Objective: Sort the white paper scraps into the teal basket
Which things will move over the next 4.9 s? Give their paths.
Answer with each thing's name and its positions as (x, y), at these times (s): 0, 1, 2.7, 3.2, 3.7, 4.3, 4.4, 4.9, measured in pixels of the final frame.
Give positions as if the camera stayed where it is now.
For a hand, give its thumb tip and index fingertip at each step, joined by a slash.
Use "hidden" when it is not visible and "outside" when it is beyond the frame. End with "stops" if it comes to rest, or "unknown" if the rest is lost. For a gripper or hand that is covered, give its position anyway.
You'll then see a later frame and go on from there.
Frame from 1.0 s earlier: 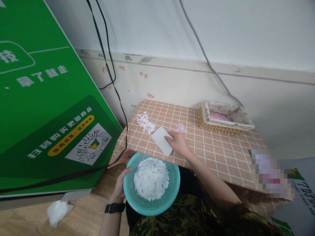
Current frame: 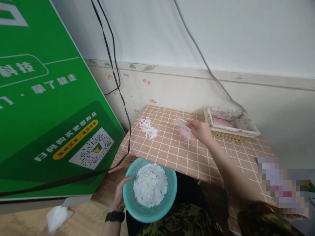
teal plastic basket: (150, 189) (157, 192) stops
white scraper card: (182, 124) (165, 125) (169, 139) (167, 138) (174, 139) (171, 136) (171, 136) (165, 135)
small cluster of white paper scraps: hidden (155, 133) (163, 146) (165, 147) (167, 147) stops
left hand: (133, 177)/(135, 177) (139, 180)/(142, 182) (140, 180)/(141, 182) (139, 181)/(141, 182) (139, 181)/(142, 181) (140, 179)/(142, 176) stops
right hand: (188, 125)/(185, 122) (169, 122)/(166, 123) (172, 134)/(169, 135) (171, 134)/(166, 134) (176, 133)/(172, 134) (172, 132)/(169, 133) (172, 132)/(169, 132) (168, 131)/(164, 132)

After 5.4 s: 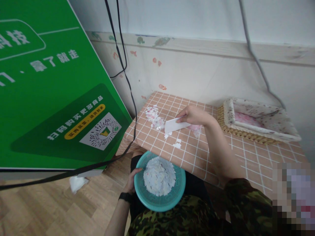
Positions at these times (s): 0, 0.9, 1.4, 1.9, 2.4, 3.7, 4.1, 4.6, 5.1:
teal plastic basket: (159, 181) (159, 181) (159, 181) (162, 187) (165, 188) (159, 184) (159, 184) (157, 183) (155, 184)
white scraper card: (176, 126) (176, 127) (178, 131) (176, 134) (187, 148) (183, 149) (173, 161) (175, 146) (171, 142)
small cluster of white paper scraps: (176, 142) (176, 142) (174, 144) (174, 145) (174, 149) hidden hidden hidden hidden
left hand: (142, 168)/(145, 169) (142, 169)/(144, 169) (142, 169)/(146, 169) (143, 173)/(145, 173) (143, 172)/(148, 172) (140, 172)/(143, 171) (140, 172)/(142, 173) (138, 173)/(142, 172) (137, 176)/(142, 174)
right hand: (179, 122)/(176, 122) (180, 123)/(176, 123) (181, 126)/(178, 127) (184, 137)/(179, 134) (195, 157)/(190, 149) (192, 158)/(187, 150) (183, 172)/(175, 162) (184, 156)/(180, 149) (177, 138)/(175, 134)

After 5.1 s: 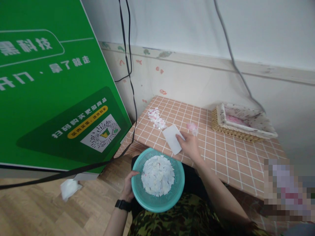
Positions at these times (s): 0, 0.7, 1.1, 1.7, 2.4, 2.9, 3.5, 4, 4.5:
white scraper card: (173, 139) (168, 124) (177, 124) (176, 120) (177, 121) (173, 120) (169, 121) (167, 124) (166, 129)
right hand: (179, 135)/(176, 132) (176, 121)/(172, 122) (181, 119)/(177, 120) (181, 117)/(178, 117) (180, 118)/(177, 118) (177, 117)/(174, 117) (174, 118)/(170, 118) (172, 120)/(169, 122) (171, 124)/(168, 127)

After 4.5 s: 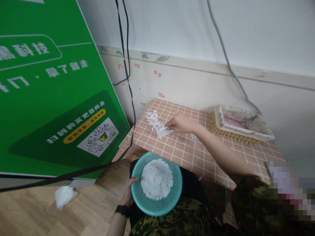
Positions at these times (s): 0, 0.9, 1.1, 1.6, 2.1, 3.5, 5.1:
white scraper card: (165, 132) (167, 133) (170, 126) (172, 125) hidden (175, 137) (172, 124)
right hand: (170, 128)/(167, 130) (173, 129)/(170, 132) (177, 123)/(175, 126) (176, 123)/(175, 126) unknown

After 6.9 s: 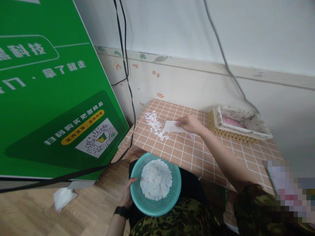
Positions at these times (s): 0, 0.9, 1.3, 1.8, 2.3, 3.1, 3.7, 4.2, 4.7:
white scraper card: (173, 127) (172, 134) (173, 136) (179, 136) (183, 136) (183, 139) (180, 136) (176, 140) (179, 142)
right hand: (178, 123)/(175, 124) (176, 131)/(173, 132) (177, 132)/(176, 136) (184, 133)/(186, 138) (186, 132)/(184, 132) (187, 134)/(184, 133) (183, 131)/(180, 131) (181, 135)/(180, 138) (184, 137)/(180, 136)

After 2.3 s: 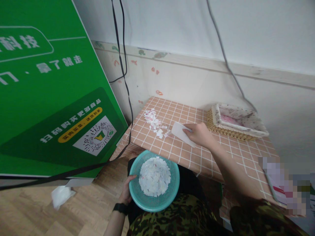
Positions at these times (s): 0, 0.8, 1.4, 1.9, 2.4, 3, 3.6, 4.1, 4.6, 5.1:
white scraper card: (182, 134) (182, 137) (178, 134) (175, 137) (178, 139) (177, 138) (175, 126) (172, 123) (171, 126) (186, 128)
right hand: (185, 129)/(183, 130) (186, 132)/(183, 131) (182, 129)/(179, 129) (180, 132)/(178, 136) (182, 135)/(179, 133) (184, 134)/(182, 132) (180, 123)/(178, 122) (176, 119)/(174, 118) (175, 122)/(172, 121) (190, 124)/(189, 123)

